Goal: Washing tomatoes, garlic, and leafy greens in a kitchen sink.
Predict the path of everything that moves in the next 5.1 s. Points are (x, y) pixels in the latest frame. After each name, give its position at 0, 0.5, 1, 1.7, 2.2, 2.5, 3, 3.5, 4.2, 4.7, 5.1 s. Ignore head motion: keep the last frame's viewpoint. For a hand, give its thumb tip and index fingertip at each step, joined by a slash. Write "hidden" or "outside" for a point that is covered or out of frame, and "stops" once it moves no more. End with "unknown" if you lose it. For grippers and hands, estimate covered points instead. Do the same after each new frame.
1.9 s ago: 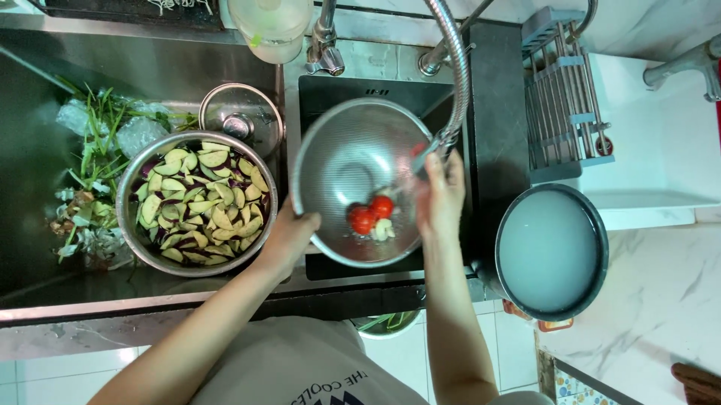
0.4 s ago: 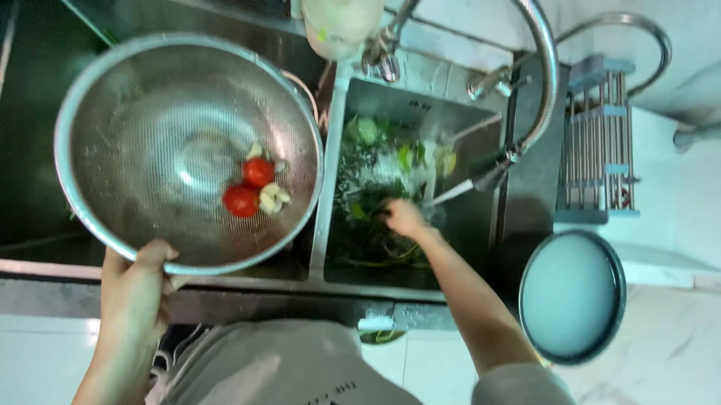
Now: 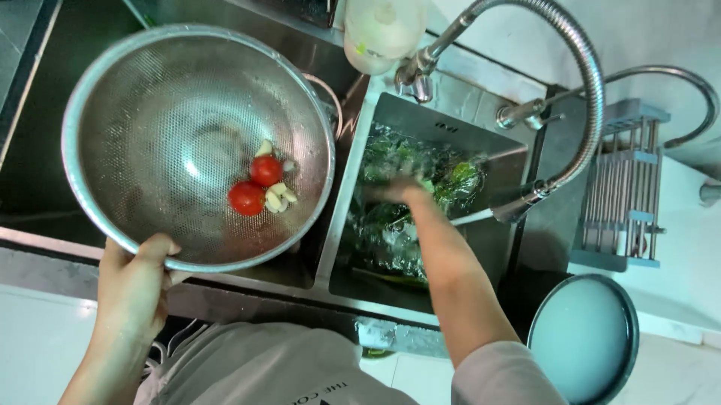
steel mesh colander: (198, 149) (210, 152) (216, 151) (205, 154) (201, 154) (195, 154) (186, 167) (199, 160) (227, 166) (318, 180) (316, 183)
bunch of leafy greens: (411, 197) (405, 206) (399, 196) (406, 199) (400, 204) (400, 204) (409, 212) (424, 212) (447, 213) (324, 162) (305, 169)
left hand: (171, 243)/(157, 220) (181, 240)/(171, 218) (184, 246)/(171, 222) (177, 247)/(163, 226) (172, 244)/(163, 226) (171, 250)/(160, 233) (166, 259)/(156, 241) (174, 252)/(167, 241) (189, 249)/(178, 222) (254, 248)/(251, 216) (266, 253)/(266, 230)
right hand: (363, 198)/(380, 180) (403, 233)/(410, 229) (394, 233)/(404, 207) (379, 225)/(383, 201) (420, 91)/(402, 82) (423, 125)/(419, 123) (353, 238)/(369, 205) (398, 215)/(430, 203) (451, 207)/(457, 200) (343, 175)/(362, 151) (343, 199)/(352, 152)

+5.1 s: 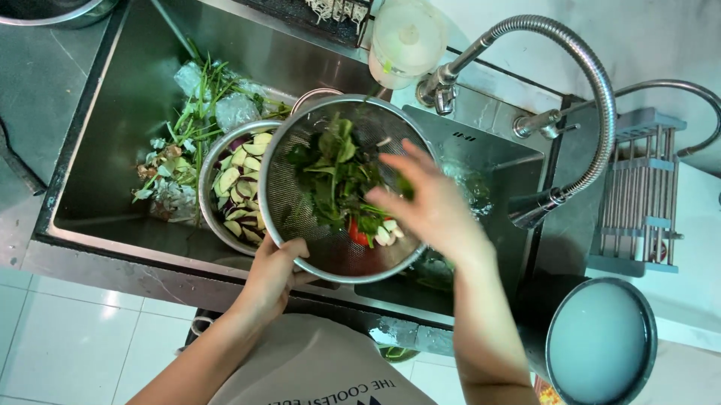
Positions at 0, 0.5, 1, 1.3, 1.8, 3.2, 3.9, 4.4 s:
steel mesh colander: (349, 188) (356, 185) (356, 188) (350, 184) (270, 162) (262, 165) (326, 181) (270, 170)
bunch of leafy greens: (340, 174) (349, 170) (356, 177) (347, 169) (272, 148) (255, 152) (309, 174) (276, 158)
left hand: (305, 250)/(302, 230) (305, 247)/(302, 227) (305, 249)/(302, 225) (303, 247)/(298, 223) (239, 241)/(232, 230) (237, 241)/(228, 224) (281, 249)/(277, 227) (242, 252)/(234, 237)
right hand: (378, 200)/(385, 159) (385, 174)/(359, 140) (373, 168)/(355, 150) (400, 171)/(391, 137) (416, 201)/(420, 200) (380, 269)/(384, 245) (343, 181)/(349, 132) (433, 218)/(437, 207)

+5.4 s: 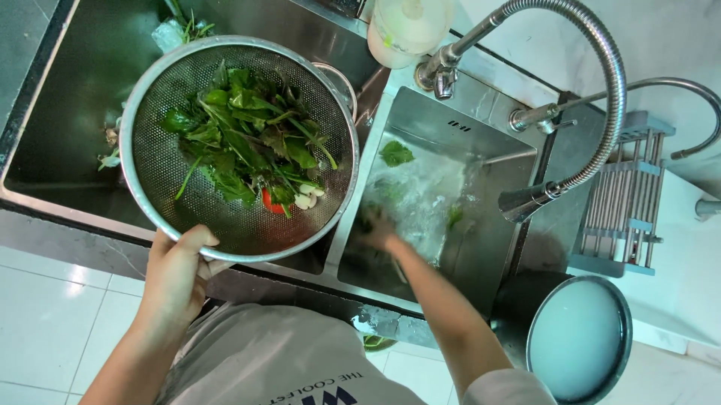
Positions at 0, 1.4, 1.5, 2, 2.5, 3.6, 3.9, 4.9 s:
steel mesh colander: (239, 149) (240, 156) (234, 154) (238, 154) (243, 156) (293, 170) (294, 173) (238, 140)
bunch of leafy greens: (242, 137) (246, 142) (239, 140) (244, 143) (242, 143) (264, 176) (279, 172) (242, 130)
left hand: (210, 236)/(205, 219) (213, 240)/(206, 222) (210, 242)/(202, 222) (215, 241)/(207, 224) (208, 240)/(200, 211) (239, 240)/(238, 209) (239, 242)/(239, 208) (202, 229)/(195, 212)
right hand: (353, 238)/(363, 209) (395, 186)/(385, 174) (414, 178)/(411, 168) (399, 217)/(401, 222) (385, 187)/(381, 190) (222, 152)/(253, 122) (262, 137)/(276, 126) (398, 248)/(410, 246)

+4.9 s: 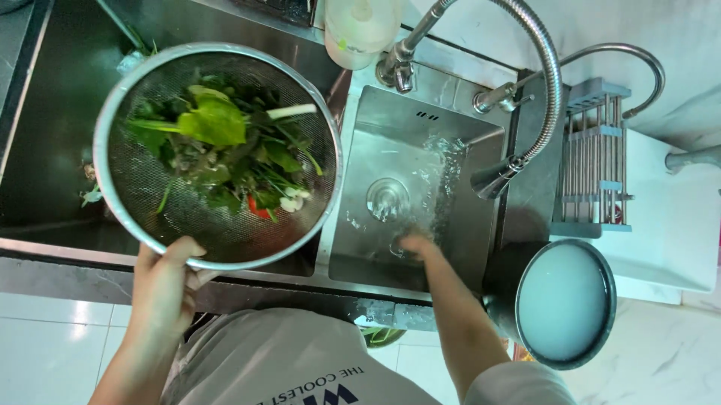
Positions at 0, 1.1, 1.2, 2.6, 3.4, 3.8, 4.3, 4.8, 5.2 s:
steel mesh colander: (217, 156) (191, 164) (186, 162) (182, 164) (182, 172) (187, 168) stops
bunch of leafy greens: (220, 146) (194, 153) (189, 152) (184, 156) (186, 160) (193, 158) stops
round metal sink stopper: (388, 199) (387, 191) (387, 186) (434, 57) stops
left hand: (196, 246)/(187, 231) (186, 256)/(183, 244) (182, 256)/(181, 246) (175, 256)/(168, 240) (176, 264)/(172, 249) (180, 259)/(177, 247) (180, 256)/(174, 241) stops
right hand: (391, 239)/(402, 235) (382, 200)/(393, 188) (378, 196)/(388, 190) (412, 226)/(421, 217) (411, 216)/(422, 189) (401, 216)/(420, 198) (406, 212)/(421, 186) (403, 214)/(417, 186) (404, 213)/(417, 192)

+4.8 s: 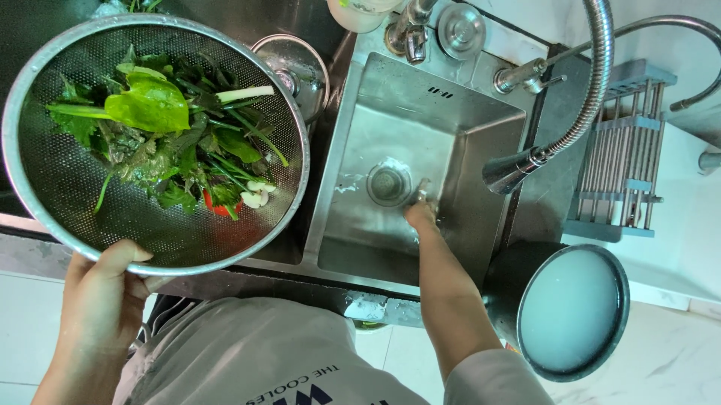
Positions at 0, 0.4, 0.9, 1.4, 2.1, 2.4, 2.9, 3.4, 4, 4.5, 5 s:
steel mesh colander: (155, 144) (159, 143) (161, 144) (159, 145) (154, 152) (153, 148) (169, 157) (152, 155) (137, 148) (181, 153) (248, 168)
bunch of leafy greens: (162, 133) (165, 132) (168, 133) (165, 133) (159, 137) (159, 133) (177, 141) (158, 144) (143, 136) (184, 144) (254, 160)
left hand: (141, 248)/(137, 235) (144, 249)/(141, 231) (146, 246)/(143, 233) (143, 248)/(142, 233) (139, 253)/(138, 239) (143, 251)/(143, 237) (156, 250)/(152, 233) (152, 256)/(146, 243) (131, 262)/(126, 244) (138, 262)/(134, 235) (183, 265)/(183, 231)
right hand: (408, 208)/(426, 180) (410, 207)/(426, 186) (403, 217)/(422, 191) (401, 210)/(423, 193) (397, 181)/(403, 163) (365, 235)/(368, 231) (364, 155)/(362, 136) (384, 196)/(407, 191) (364, 197)/(368, 178) (381, 222)/(384, 222) (429, 239)/(432, 249)

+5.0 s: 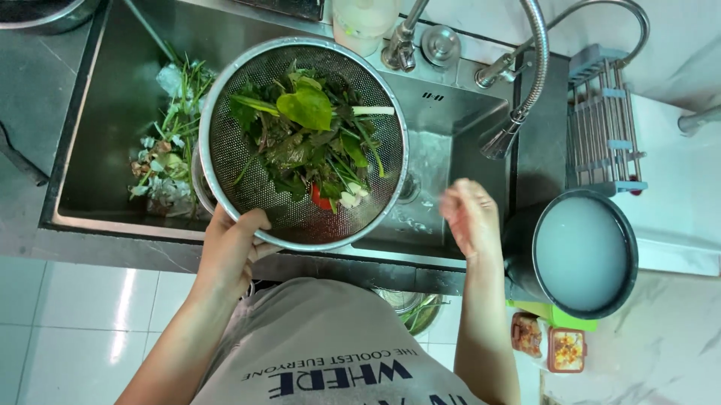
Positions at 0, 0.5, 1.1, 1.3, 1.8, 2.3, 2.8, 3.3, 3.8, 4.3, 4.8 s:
steel mesh colander: (303, 144) (320, 146) (343, 155) (341, 153) (318, 147) (228, 140) (225, 142) (236, 140) (242, 140) (241, 140) (251, 143)
bunch of leafy greens: (306, 137) (320, 136) (343, 141) (343, 139) (321, 134) (235, 128) (231, 129) (239, 128) (245, 127) (244, 128) (252, 132)
left hand: (265, 220)/(261, 198) (276, 219)/(270, 195) (296, 217)/(294, 186) (294, 217)/(292, 188) (275, 216)/(269, 195) (211, 223)/(203, 208) (212, 223)/(207, 205) (220, 221)/(212, 207) (225, 222)/(215, 204) (222, 223)/(213, 208) (226, 223)/(218, 211)
right hand: (446, 188)/(451, 196) (366, 194)/(369, 182) (377, 132)/(383, 116) (414, 119)/(423, 109) (438, 147)/(441, 134) (457, 209)/(454, 199) (448, 172)/(445, 177) (422, 187)/(427, 181) (422, 89)/(437, 75) (420, 51)/(428, 63) (414, 50)/(423, 63)

